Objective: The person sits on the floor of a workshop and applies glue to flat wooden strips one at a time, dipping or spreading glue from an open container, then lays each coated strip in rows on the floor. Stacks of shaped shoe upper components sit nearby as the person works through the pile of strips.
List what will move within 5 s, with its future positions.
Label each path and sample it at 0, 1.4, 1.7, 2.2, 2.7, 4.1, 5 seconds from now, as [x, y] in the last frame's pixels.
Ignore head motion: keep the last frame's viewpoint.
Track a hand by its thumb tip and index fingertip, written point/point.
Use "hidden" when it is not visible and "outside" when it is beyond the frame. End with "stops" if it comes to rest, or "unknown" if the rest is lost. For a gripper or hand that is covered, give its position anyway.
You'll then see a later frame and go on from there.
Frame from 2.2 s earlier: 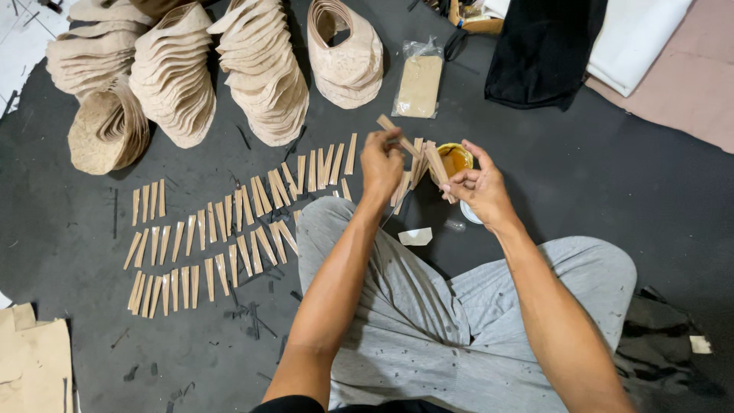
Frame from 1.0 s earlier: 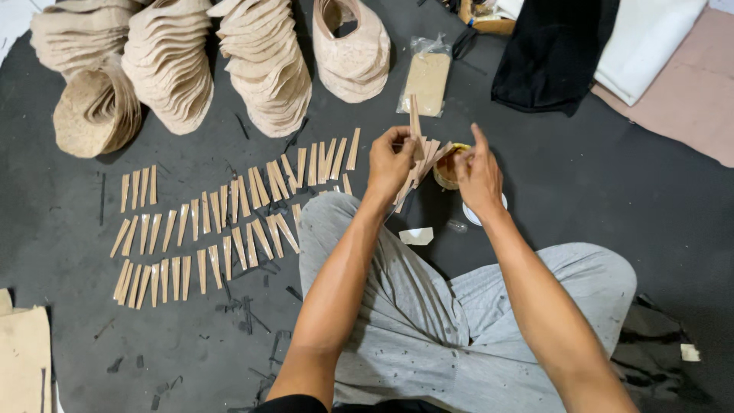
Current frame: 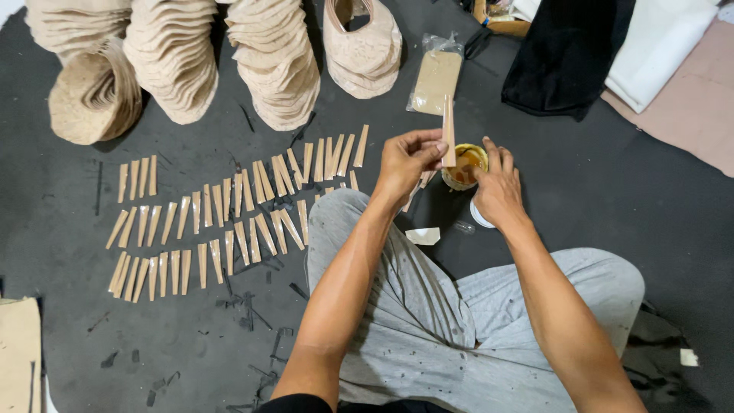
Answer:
flat tapered wooden strip: [448, 131] [474, 173] [472, 169] [455, 144] [459, 151] [339, 97] [338, 107]
left hand: [442, 144]/[444, 133] [463, 185]/[471, 152] [461, 181]/[469, 148] [445, 154]/[448, 130] [449, 157]/[453, 135] [337, 90]/[333, 83] [331, 97]/[328, 103]
right hand: [482, 183]/[468, 168] [497, 185]/[486, 145] [496, 186]/[476, 156] [494, 190]/[464, 171] [495, 183]/[470, 156] [495, 164]/[491, 133] [494, 167]/[489, 136]

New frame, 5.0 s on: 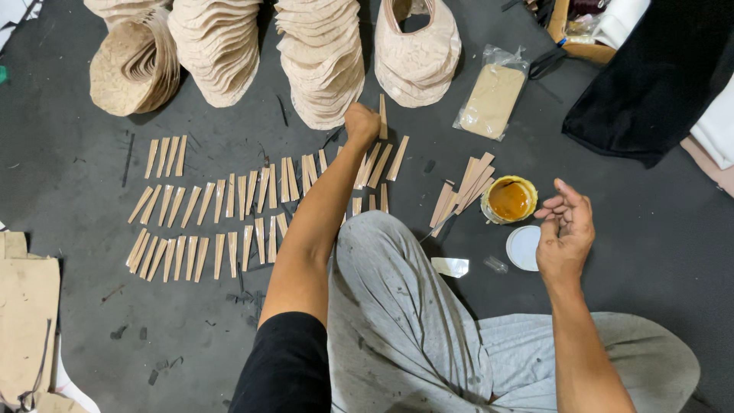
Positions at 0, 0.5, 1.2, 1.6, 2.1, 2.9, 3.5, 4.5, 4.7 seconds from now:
flat tapered wooden strip: hidden hidden hidden hidden hidden hidden [485, 186] [503, 208] [508, 215]
left hand: [377, 104]/[373, 109] [379, 112]/[378, 113] [383, 126]/[377, 121] [378, 112]/[369, 113] [450, 163]/[452, 154] [475, 194]/[469, 188] [483, 185]/[479, 165] [497, 210]/[500, 186] [501, 216]/[505, 192]
right hand: [553, 217]/[555, 182] [558, 215]/[562, 181] [550, 212]/[553, 183] [547, 212]/[553, 182] [535, 209]/[552, 176] [541, 217]/[547, 181] [533, 224]/[515, 194] [536, 231]/[529, 193] [538, 232]/[527, 195]

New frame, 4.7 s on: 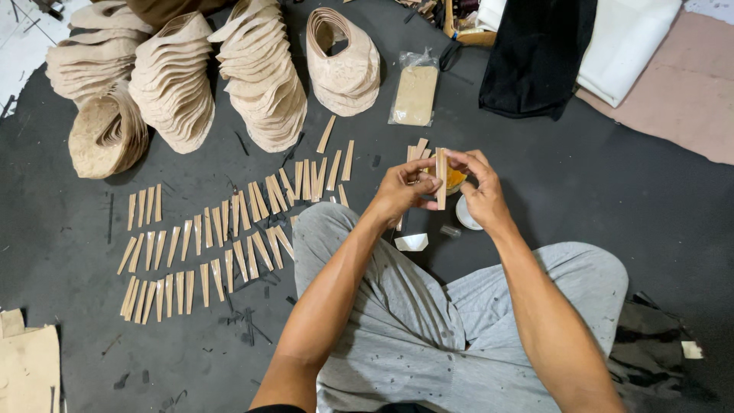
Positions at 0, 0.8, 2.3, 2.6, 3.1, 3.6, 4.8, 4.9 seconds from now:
flat tapered wooden strip: [442, 179] [444, 182] [349, 121] [347, 126] [344, 132] stops
flat tapered wooden strip: hidden hidden hidden hidden hidden [411, 161] [414, 119] [409, 141]
left hand: [436, 182]/[437, 163] [437, 188]/[441, 163] [352, 122]/[348, 120] [344, 124]/[342, 122] [407, 139]/[399, 141] [420, 173]/[416, 168] [422, 120]/[424, 108] [415, 146]/[416, 133]
right hand: [466, 186]/[446, 156] [474, 188]/[445, 155] [479, 180]/[453, 154] [478, 179]/[455, 153] [475, 176]/[454, 152] [473, 175]/[455, 152] [474, 181]/[461, 149] [473, 186]/[456, 156]

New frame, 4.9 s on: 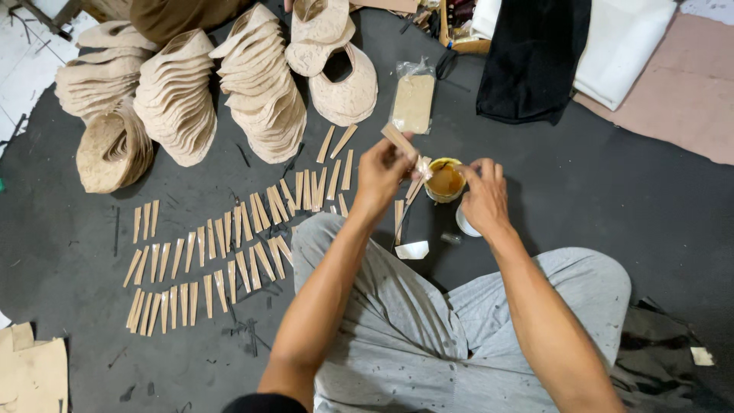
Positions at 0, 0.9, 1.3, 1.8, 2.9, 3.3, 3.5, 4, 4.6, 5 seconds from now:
flat tapered wooden strip: [406, 149] [424, 174] [441, 185] [441, 185] [420, 168] [370, 115] [364, 137] stops
left hand: [411, 154]/[413, 141] [424, 175]/[428, 163] [437, 188]/[440, 167] [437, 188]/[441, 169] [413, 166]/[416, 155] [369, 112]/[368, 103] [367, 130]/[366, 125] [357, 127]/[352, 125] [411, 188]/[400, 168] [414, 161]/[398, 152]
right hand: [472, 192]/[454, 163] [466, 191]/[448, 173] [469, 193]/[446, 167] [471, 193]/[441, 170] [461, 197]/[434, 191] [478, 190]/[451, 166] [481, 189]/[458, 160] stops

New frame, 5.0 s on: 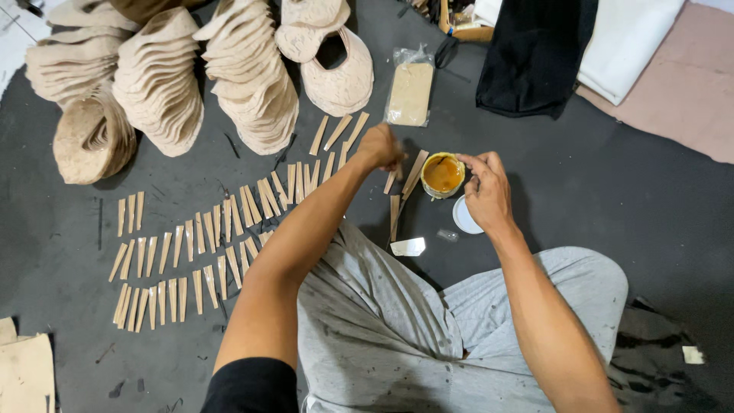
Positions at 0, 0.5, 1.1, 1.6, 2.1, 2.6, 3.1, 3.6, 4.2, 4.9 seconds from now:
flat tapered wooden strip: [396, 161] [411, 173] [422, 164] [439, 177] [435, 167] [444, 178] [438, 173] [422, 160] [388, 108] [362, 136]
left hand: [410, 152]/[394, 143] [411, 172]/[405, 153] [418, 167]/[420, 152] [432, 178]/[435, 161] [426, 168]/[429, 150] [434, 177]/[439, 159] [427, 170]/[434, 154] [414, 159]/[415, 146] [383, 107]/[379, 87] [362, 136]/[363, 128]
right hand: [477, 180]/[457, 154] [471, 188]/[449, 162] [465, 186]/[452, 176] [474, 187]/[455, 152] [471, 193]/[440, 168] [478, 189]/[451, 154] [469, 184]/[438, 171] [457, 188]/[432, 188] [471, 188]/[445, 168] [475, 179]/[455, 152]

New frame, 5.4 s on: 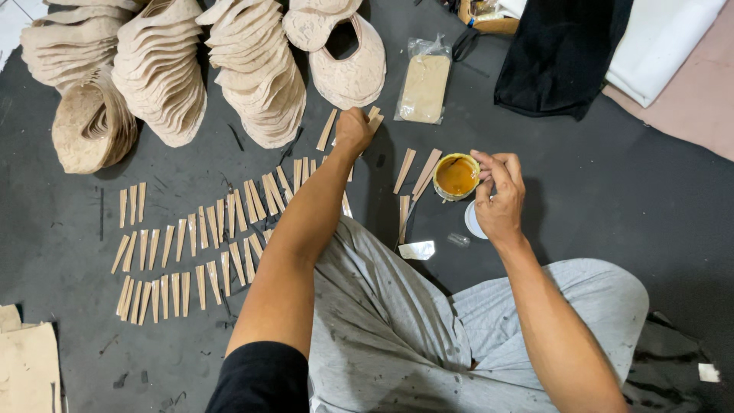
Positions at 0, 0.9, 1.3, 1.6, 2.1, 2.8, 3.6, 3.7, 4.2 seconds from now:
flat tapered wooden strip: [404, 171] [429, 125] [416, 165] [430, 154] [432, 151] [441, 160] [454, 170] [448, 166] [460, 183]
left hand: [378, 115]/[368, 115] [432, 121]/[422, 104] [422, 164]/[421, 149] [426, 156]/[426, 146] [425, 159]/[427, 145] [435, 169]/[436, 151] [449, 181]/[452, 153] [447, 178]/[448, 149] [452, 194]/[459, 161]
right hand: [493, 182]/[473, 153] [490, 179]/[483, 143] [483, 189]/[463, 161] [476, 191]/[464, 180] [481, 193]/[469, 178] [482, 188]/[464, 171] [484, 191]/[463, 163] [484, 191]/[463, 166] [488, 193]/[464, 155]

